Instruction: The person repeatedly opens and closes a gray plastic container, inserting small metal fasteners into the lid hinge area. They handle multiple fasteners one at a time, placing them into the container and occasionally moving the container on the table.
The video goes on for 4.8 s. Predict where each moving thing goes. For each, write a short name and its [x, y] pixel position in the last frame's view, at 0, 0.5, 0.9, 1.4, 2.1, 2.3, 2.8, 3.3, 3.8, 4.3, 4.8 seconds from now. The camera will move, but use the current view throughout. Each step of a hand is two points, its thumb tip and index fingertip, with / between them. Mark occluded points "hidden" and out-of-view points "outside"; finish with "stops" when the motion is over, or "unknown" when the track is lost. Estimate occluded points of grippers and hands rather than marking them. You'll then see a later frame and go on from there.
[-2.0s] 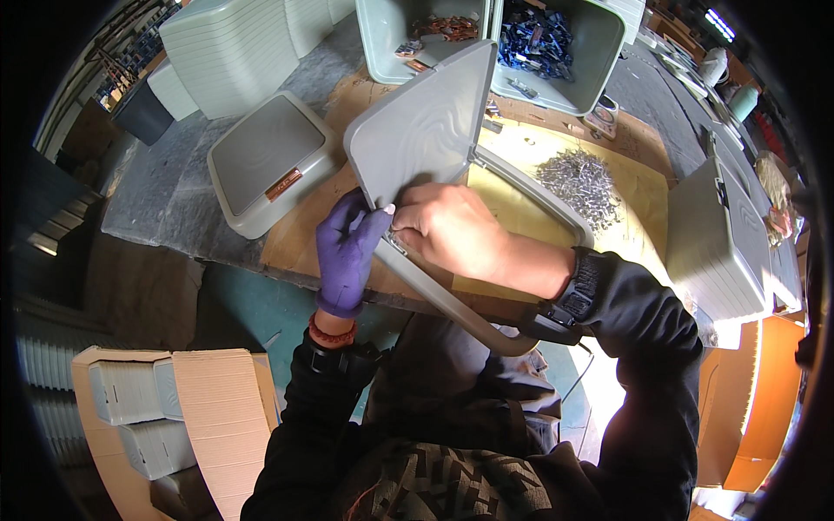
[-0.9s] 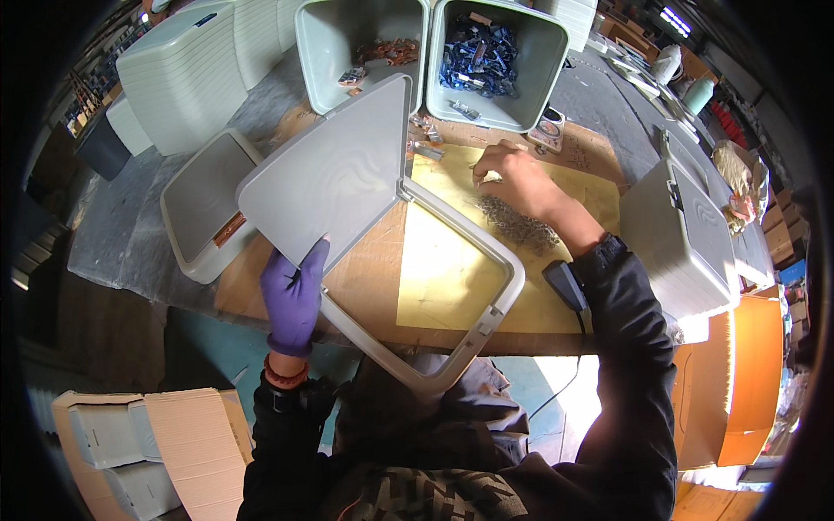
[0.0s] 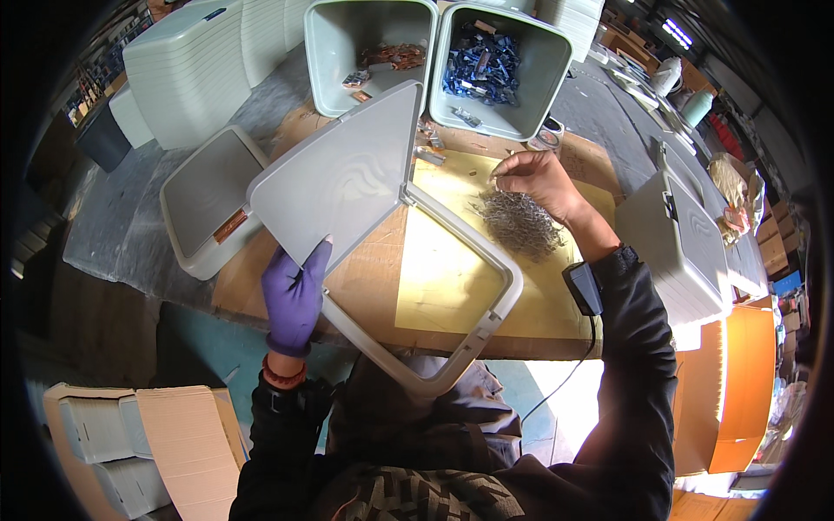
gray hinged plastic lid: [369, 231] [370, 232] [374, 232] [376, 226] [376, 224] [374, 223] [353, 207] [358, 203] [356, 204] [413, 249] [391, 217]
copper-colored latch button: hidden hidden hidden hidden hidden hidden [419, 135] [419, 313] hidden hidden hidden
small metal spring: [494, 181] [489, 179] [438, 200] [411, 196] [410, 196] [410, 198] [395, 190] hidden hidden hidden hidden
left hand: [324, 248]/[320, 236] [326, 247]/[324, 236] [332, 247]/[329, 236] [336, 248]/[332, 237] [336, 249]/[330, 239] [342, 254]/[336, 245] [311, 209]/[295, 187] [381, 314]/[347, 249] [415, 327]/[406, 290] [369, 361]/[334, 313] [425, 396]/[401, 315]
right hand: [497, 182]/[492, 176] [492, 177]/[489, 178] [455, 210]/[447, 202] [422, 199]/[418, 191] [427, 201]/[425, 197] [421, 189]/[433, 151] [419, 155]/[420, 127] [437, 321]/[429, 299] [435, 329]/[431, 266] [373, 399]/[402, 319] [439, 363]/[479, 262]

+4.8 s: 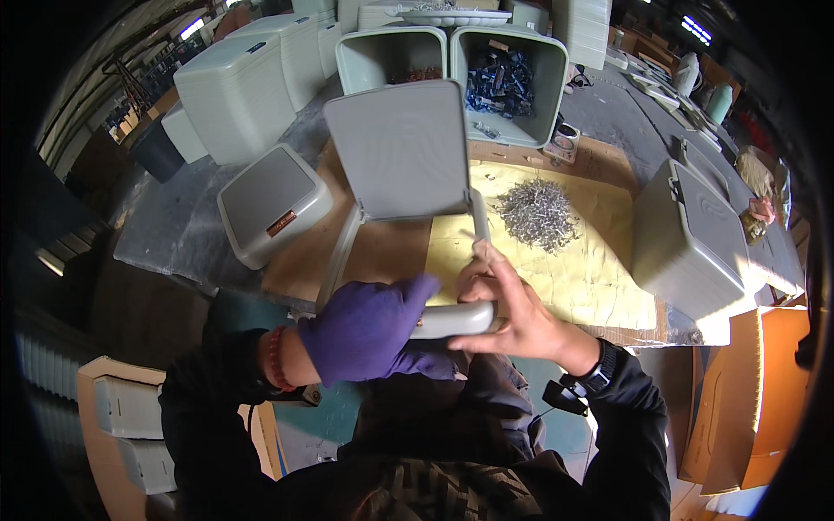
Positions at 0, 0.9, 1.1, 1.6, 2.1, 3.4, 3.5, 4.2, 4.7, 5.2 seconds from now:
gray hinged plastic lid: [410, 208] [406, 247] [383, 239] [268, 193] stops
gray hinged plastic lid: [710, 225] [710, 225] [710, 225] [710, 225] [686, 193] [397, 222] [399, 224] [398, 220] [395, 220] [389, 221]
copper-colored latch button: hidden [434, 309] [405, 321] [280, 215] stops
left hand: [438, 364]/[421, 292] [424, 336]/[407, 286] [391, 334]/[381, 296] [266, 232]/[252, 207] [357, 244]/[332, 178] [345, 246]/[339, 226] [346, 247]/[343, 228] [344, 241]/[344, 228] [342, 241]/[341, 228] [350, 246]/[347, 233]
right hand: [455, 340]/[478, 238] [477, 327]/[471, 262] [481, 336]/[491, 259] [738, 245]/[760, 230] [743, 231]/[748, 212] [374, 269]/[363, 270] [367, 267]/[356, 262] [362, 268]/[362, 260] [366, 270]/[366, 266] [389, 262]/[401, 225]

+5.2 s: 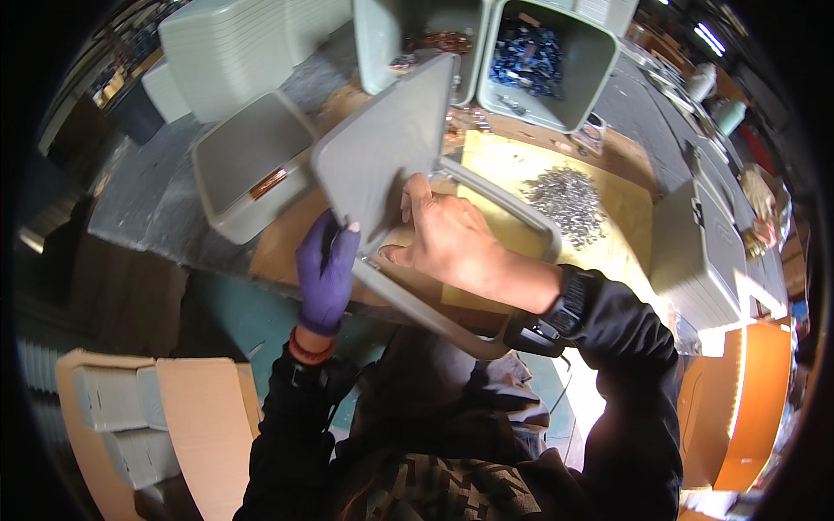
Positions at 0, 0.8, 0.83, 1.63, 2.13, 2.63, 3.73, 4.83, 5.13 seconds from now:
gray hinged plastic lid: [401, 195] [410, 209] [410, 209] [414, 203] [410, 203] [408, 196] [397, 180] [424, 177] [444, 219]
copper-colored latch button: hidden hidden hidden hidden hidden [479, 119] hidden [445, 297] [440, 308]
small metal spring: hidden [502, 179] [491, 182] [450, 176] [445, 177] [449, 171] hidden hidden hidden
left hand: [361, 226]/[356, 210] [361, 214]/[360, 207] [362, 214]/[360, 207] [367, 219]/[364, 209] [367, 218]/[364, 208] [360, 196]/[346, 185] [483, 314]/[468, 275] [521, 278]/[481, 126] [479, 294]/[457, 212]
right hand: [404, 246]/[421, 204] [509, 184]/[511, 175] [499, 180]/[502, 170] [460, 172]/[462, 165] [455, 180]/[457, 169] [479, 131]/[496, 113] [493, 314]/[486, 261] [492, 325]/[521, 228] [529, 289]/[573, 211]

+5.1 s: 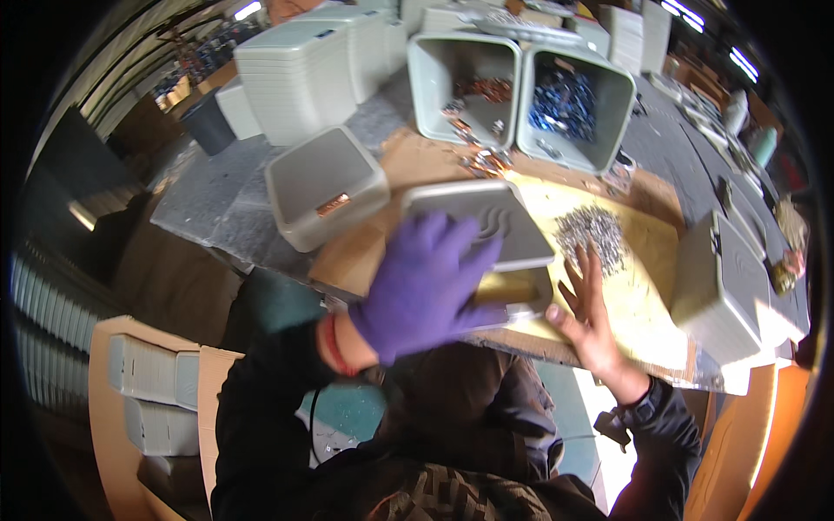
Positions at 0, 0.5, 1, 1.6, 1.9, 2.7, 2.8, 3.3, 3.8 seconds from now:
gray hinged plastic lid: [476, 244] [447, 254] [324, 174] [331, 170] stops
gray hinged plastic lid: [740, 276] [740, 276] [740, 276] [742, 284] [741, 256] [446, 238] [444, 238] [448, 238] [463, 242]
copper-colored latch button: [470, 323] [461, 338] [330, 199] stops
left hand: [499, 306]/[484, 237] [443, 348]/[418, 298] [313, 220]/[299, 188] [341, 216]/[336, 174] [396, 230]/[398, 184] [413, 229]/[408, 222] [414, 231]/[411, 224] [416, 230]/[413, 227] [433, 239]/[430, 232]
right hand: [548, 310]/[593, 244] [564, 330]/[578, 262] [769, 282]/[790, 269] [775, 321]/[773, 313] [784, 280]/[795, 265] [566, 230]/[564, 218] [562, 238]/[561, 224] [567, 219]/[570, 214] [585, 210]/[582, 207]

